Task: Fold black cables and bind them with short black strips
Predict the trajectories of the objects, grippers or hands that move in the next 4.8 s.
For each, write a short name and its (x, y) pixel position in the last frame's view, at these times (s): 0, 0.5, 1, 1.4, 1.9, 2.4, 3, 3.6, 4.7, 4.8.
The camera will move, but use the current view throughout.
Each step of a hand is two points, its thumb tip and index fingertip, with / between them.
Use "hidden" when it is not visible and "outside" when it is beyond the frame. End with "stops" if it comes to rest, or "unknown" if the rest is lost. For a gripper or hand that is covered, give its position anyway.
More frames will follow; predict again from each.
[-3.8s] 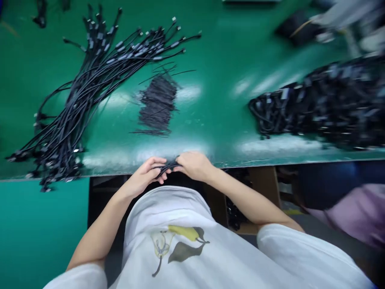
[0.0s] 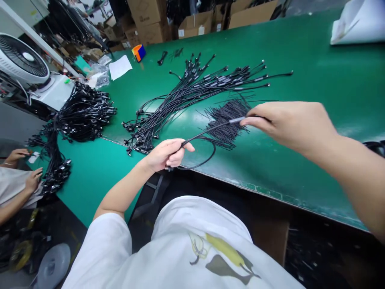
black cable: (205, 134) (189, 119) (200, 141) (192, 123) (188, 124) (213, 150) (214, 150) (211, 162) (224, 175) (224, 173)
left hand: (184, 141)/(191, 150) (166, 124)/(176, 122) (174, 145)/(182, 153) (167, 128)/(176, 126) (159, 125)/(166, 130) (208, 150)/(206, 160) (202, 143)/(202, 159) (223, 184)/(218, 170) (227, 168)/(233, 182) (226, 167)/(233, 183)
right hand: (238, 119)/(251, 120) (275, 137)/(266, 127) unknown

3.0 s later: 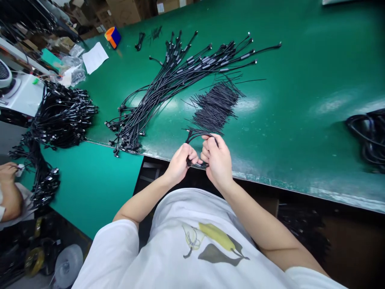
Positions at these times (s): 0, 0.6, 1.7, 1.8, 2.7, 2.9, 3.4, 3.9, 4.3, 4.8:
black cable: (197, 144) (196, 157) (210, 170) (210, 168) (217, 164) (217, 165) (218, 147) (200, 132) (212, 143) (209, 157)
short black strip: (251, 80) (251, 80) (251, 80) (251, 80) (251, 80) (251, 80) (251, 80) (257, 84) (212, 156) hidden
left hand: (185, 139)/(187, 155) (210, 179)/(205, 164) (213, 162)/(220, 175) (212, 161)/(221, 176) (220, 159)/(223, 173) (223, 157)/(226, 171) (215, 151)/(214, 161) (202, 132)/(207, 138) (211, 150)/(217, 149) (208, 168)/(207, 175)
right hand: (208, 136)/(203, 139) (202, 153)/(194, 152) (227, 137)/(212, 152) (228, 137)/(213, 152) (233, 134)/(225, 149) (226, 129)/(225, 136) (233, 113)/(226, 122) (259, 97)/(263, 97) (215, 158)/(212, 160) (208, 171)/(206, 170)

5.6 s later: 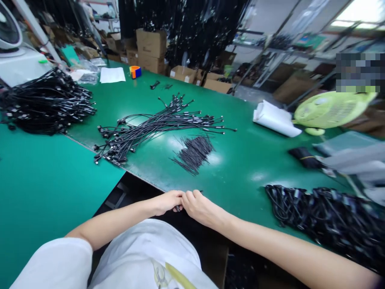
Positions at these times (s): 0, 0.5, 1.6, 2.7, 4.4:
black cable: (179, 206) (196, 189) (193, 186) (189, 183) hidden
left hand: (187, 204)/(186, 204) (196, 199)/(195, 197) (196, 210)/(196, 215) (185, 182)/(188, 166) (121, 123)/(121, 121)
right hand: (190, 201)/(192, 203) (190, 197)/(190, 199) (194, 187)/(199, 196) (192, 191)/(188, 189) (213, 159)/(212, 157)

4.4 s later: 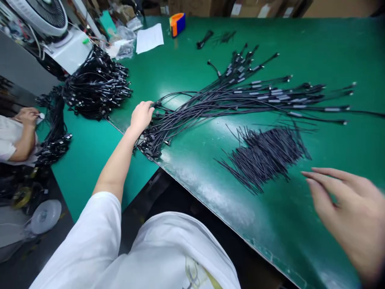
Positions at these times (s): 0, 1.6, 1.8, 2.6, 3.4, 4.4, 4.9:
black cable: hidden (236, 41) (203, 48) (270, 227) (227, 175) (253, 214) (239, 217)
left hand: (154, 109)/(154, 105) (106, 76)/(113, 90) (148, 113)/(149, 126) (254, 257)/(253, 251) (184, 156)/(197, 163) (254, 227)/(241, 225) (241, 262)/(240, 209)

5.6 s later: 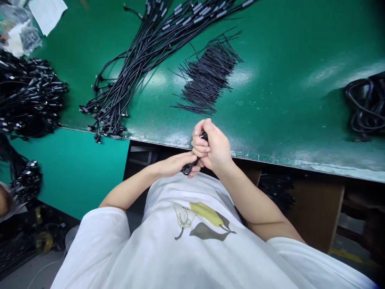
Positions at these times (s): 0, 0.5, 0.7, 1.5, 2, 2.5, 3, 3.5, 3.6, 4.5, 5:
black cable: (194, 159) (188, 135) (179, 124) (176, 122) (178, 124) (196, 143) (198, 134) (199, 126) (198, 124) (185, 122) (197, 129)
left hand: (202, 154)/(197, 167) (191, 134)/(193, 141) (180, 125)/(186, 129) (177, 121)/(184, 126) (177, 124)/(185, 128) (194, 137)/(193, 150) (199, 158)/(193, 165) (195, 129)/(195, 133) (195, 128)/(195, 133) (185, 130)/(188, 123) (185, 141)/(188, 141)
right hand: (210, 116)/(199, 134) (206, 124)/(204, 120) (186, 146)/(185, 137) (190, 135)/(182, 130) (192, 140)/(186, 143) (205, 143)/(188, 135) (203, 155)/(208, 158) (198, 130)/(195, 122) (200, 131)/(194, 121) unknown

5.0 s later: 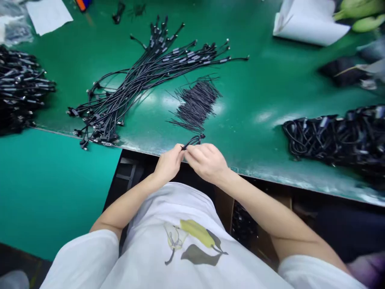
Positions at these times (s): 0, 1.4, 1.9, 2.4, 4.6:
black cable: (192, 142) (205, 142) (196, 140) (197, 154) hidden
left hand: (180, 152)/(183, 153) (199, 162)/(196, 162) (200, 174)/(196, 171) (202, 152)/(204, 149) (88, 99)/(85, 99)
right hand: (186, 156)/(183, 154) (205, 140)/(206, 148) (198, 147)/(198, 150) (195, 156)/(192, 157) unknown

